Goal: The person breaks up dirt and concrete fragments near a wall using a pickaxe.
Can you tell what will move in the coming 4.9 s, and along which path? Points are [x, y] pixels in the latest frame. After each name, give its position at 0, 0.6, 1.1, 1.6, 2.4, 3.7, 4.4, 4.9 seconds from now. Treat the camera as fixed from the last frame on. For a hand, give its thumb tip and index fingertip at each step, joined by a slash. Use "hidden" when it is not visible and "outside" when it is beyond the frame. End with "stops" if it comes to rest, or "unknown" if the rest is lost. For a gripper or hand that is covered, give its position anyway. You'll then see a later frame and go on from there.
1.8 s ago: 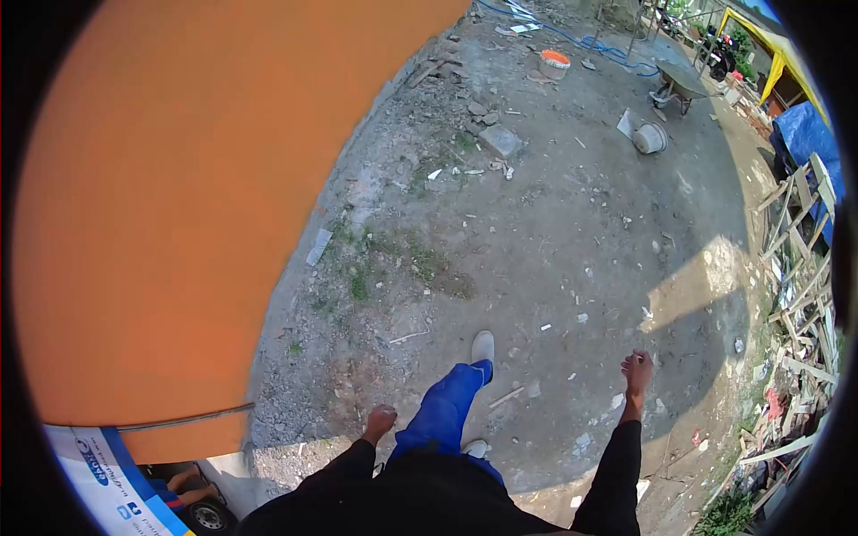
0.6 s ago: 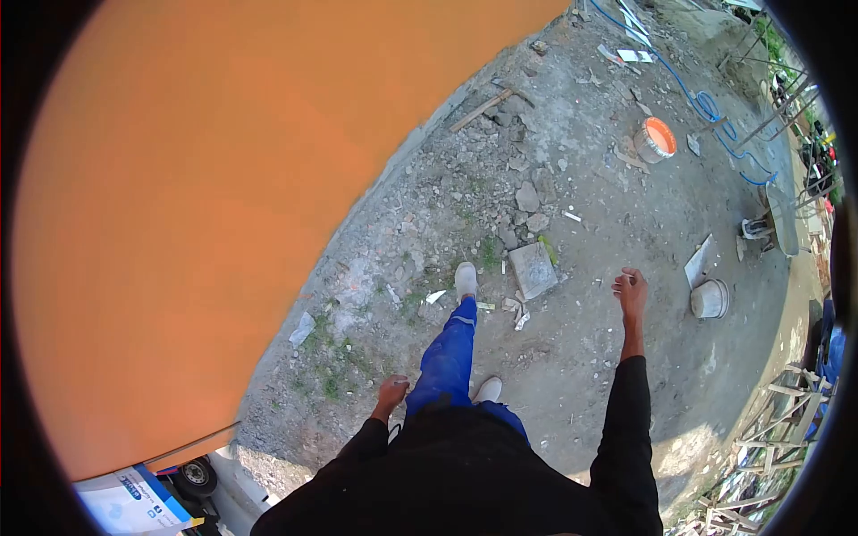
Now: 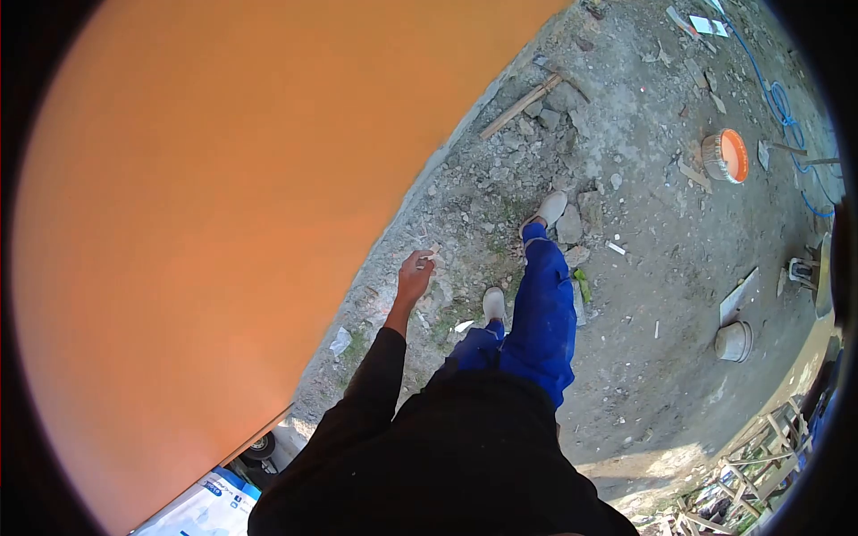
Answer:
wooden-handled pickaxe: [528, 100] [528, 100] [528, 100] [528, 100] [520, 103] [603, 129] [540, 70] [592, 113]
left hand: [432, 261]/[431, 252] [494, 154]/[488, 139] [482, 153]/[481, 145] [470, 141]/[469, 136] [467, 142]/[465, 137] [613, 140]/[608, 140] [541, 81]/[537, 85] [577, 118]/[574, 113]
right hand: [542, 414]/[541, 414] [567, 138]/[564, 141] [501, 133]/[503, 140] [492, 116]/[496, 124] [499, 105]/[508, 116] [571, 170]/[576, 178] [509, 90]/[511, 98] [522, 128]/[522, 135]

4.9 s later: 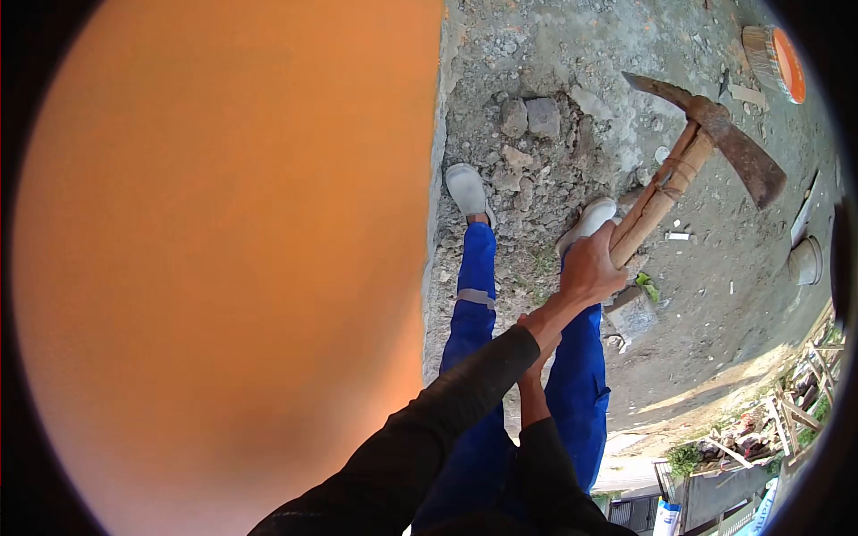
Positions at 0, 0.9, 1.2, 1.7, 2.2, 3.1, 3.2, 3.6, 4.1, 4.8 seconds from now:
wooden-handled pickaxe: [646, 217] [541, 183] [661, 132] [521, 117] [641, 86] [625, 137] [602, 102] [517, 170] [619, 27] [587, 172]
left hand: [621, 264]/[611, 238] [558, 227]/[543, 215] [651, 184]/[633, 156] [534, 155]/[521, 151] [637, 127]/[616, 98] [611, 186]/[597, 158] [587, 147]/[570, 123] [527, 220]/[510, 204] [622, 68]/[598, 37] [581, 225]/[565, 204]
right hand: [527, 315]/[530, 309] [516, 322]/[523, 317] [543, 250]/[541, 246] [488, 256]/[496, 254] [517, 207]/[519, 201] [503, 253]/[510, 246] [497, 233]/[497, 226] [491, 305]/[499, 294] [508, 142]/[511, 138] [517, 299]/[530, 292]

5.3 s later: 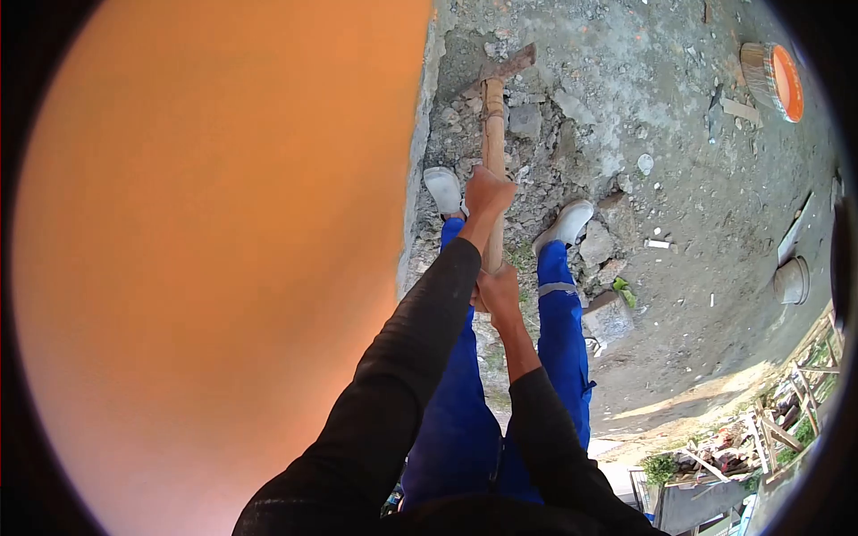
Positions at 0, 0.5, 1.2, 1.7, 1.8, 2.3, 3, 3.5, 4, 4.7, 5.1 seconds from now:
wooden-handled pickaxe: [495, 154] [613, 197] [497, 20] [563, 126] [575, 136] hidden [605, 72] hidden outside [609, 73] [741, 79]
left hand: [508, 186]/[484, 175] [607, 250]/[591, 225] [509, 67]/[482, 50] [567, 153]/[549, 148] [579, 168]/[561, 158] unknown
right hand: [472, 269]/[476, 273] [545, 327]/[549, 325] [453, 110]/[470, 121] [518, 237]/[519, 242] [526, 253]/[527, 257] [610, 74]/[628, 69] [594, 227]/[598, 227] [675, 140]/[678, 145] [554, 68]/[559, 74] [609, 246]/[614, 244] [638, 237]/[639, 232]

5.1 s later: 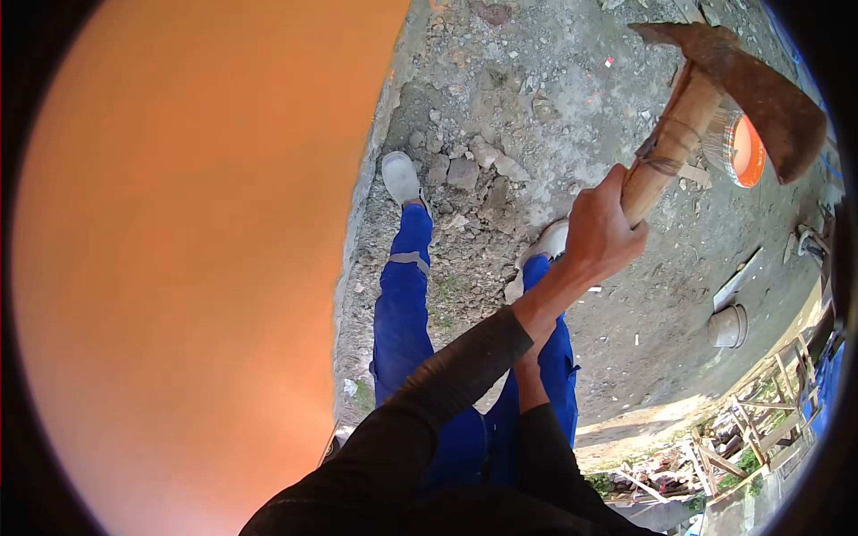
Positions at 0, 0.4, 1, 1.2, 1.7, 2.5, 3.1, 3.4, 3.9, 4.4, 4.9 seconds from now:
wooden-handled pickaxe: [646, 181] outside [527, 103] [526, 180] [656, 119] [535, 228] [724, 98] [534, 141] [527, 167] [700, 199] [455, 117]
left hand: [636, 216]/[626, 192] [695, 48]/[676, 7] [539, 137]/[514, 122] [536, 197]/[528, 199] [651, 153]/[632, 125] [540, 256]/[528, 250] [802, 132]/[794, 88] [506, 208]/[496, 188] [538, 197]/[526, 189] [671, 226]/[664, 199] [462, 167]/[445, 153]
right hand: [520, 302]/[525, 295] [589, 7]/[583, 13] [507, 196]/[506, 205] [481, 328]/[487, 327] [531, 257]/[523, 250] [486, 334]/[489, 336] [671, 65]/[682, 80] [471, 219]/[471, 218] [488, 287]/[489, 291] [518, 261]/[518, 267] [413, 212]/[415, 217]

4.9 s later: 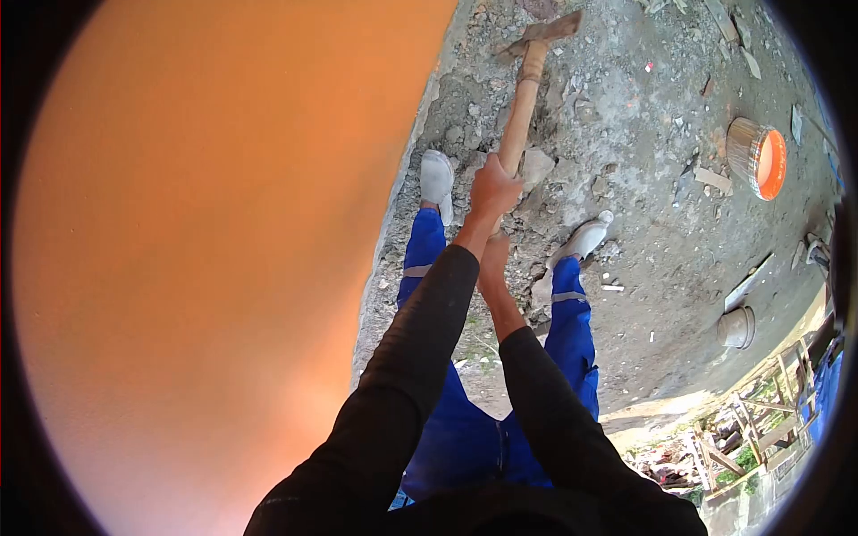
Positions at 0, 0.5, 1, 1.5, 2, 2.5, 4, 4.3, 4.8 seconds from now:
wooden-handled pickaxe: [517, 123] [558, 236] [618, 91] [534, 211] [521, 156] [648, 198] [808, 149] [572, 58] [578, 154]
left hand: [523, 178]/[504, 160] [558, 266]/[547, 251] [611, 127]/[594, 101] [538, 245]/[523, 229] [525, 194]/[507, 178] [633, 246]/[624, 219] [802, 182]/[795, 140] [567, 104]/[547, 71] [583, 174]/[573, 174]
right hand: [470, 224]/[471, 228] [489, 351]/[491, 350] [489, 209]/[485, 209] [483, 330]/[487, 331] [461, 282]/[462, 286] [523, 292]/[522, 289] [629, 193]/[619, 191] [496, 156]/[495, 162] [553, 302]/[556, 303]

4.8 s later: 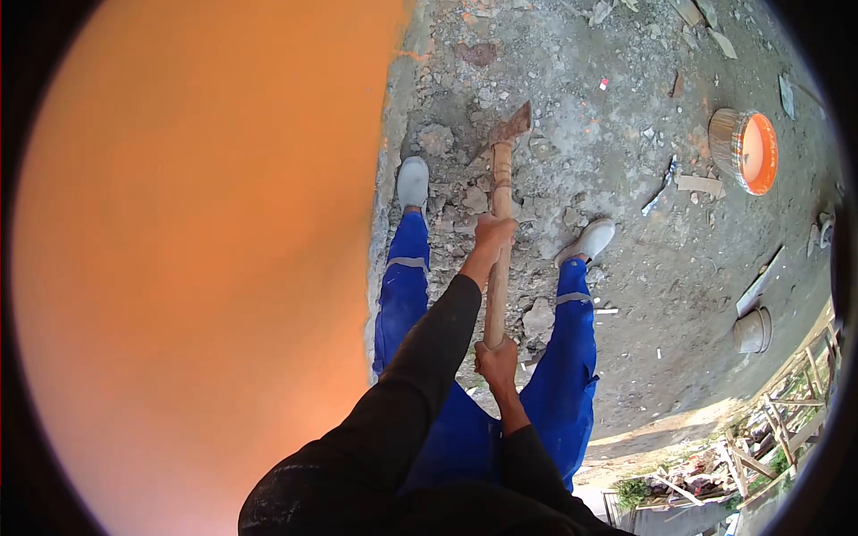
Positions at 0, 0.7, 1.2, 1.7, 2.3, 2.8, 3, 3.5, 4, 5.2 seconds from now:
wooden-handled pickaxe: [501, 208] [576, 38] [534, 212] [643, 109] [498, 126] [609, 116] [521, 51] [466, 120] [504, 63] [432, 108]
left hand: [514, 223]/[508, 223] [572, 70]/[544, 43] [538, 241]/[530, 238] [621, 141]/[603, 113] [504, 161]/[488, 151] [579, 144]/[567, 112] [511, 82]/[496, 60] [476, 161]/[462, 149] [487, 91]/[472, 73] [442, 138]/[430, 130]
right hand: [479, 343]/[484, 343] [486, 168]/[484, 170] [485, 330]/[488, 336] [483, 228]/[479, 228] [455, 246]/[457, 249] [468, 203]/[468, 222] [412, 159]/[415, 170] [431, 258]/[437, 262] [421, 173]/[419, 180] [395, 219]/[399, 224]

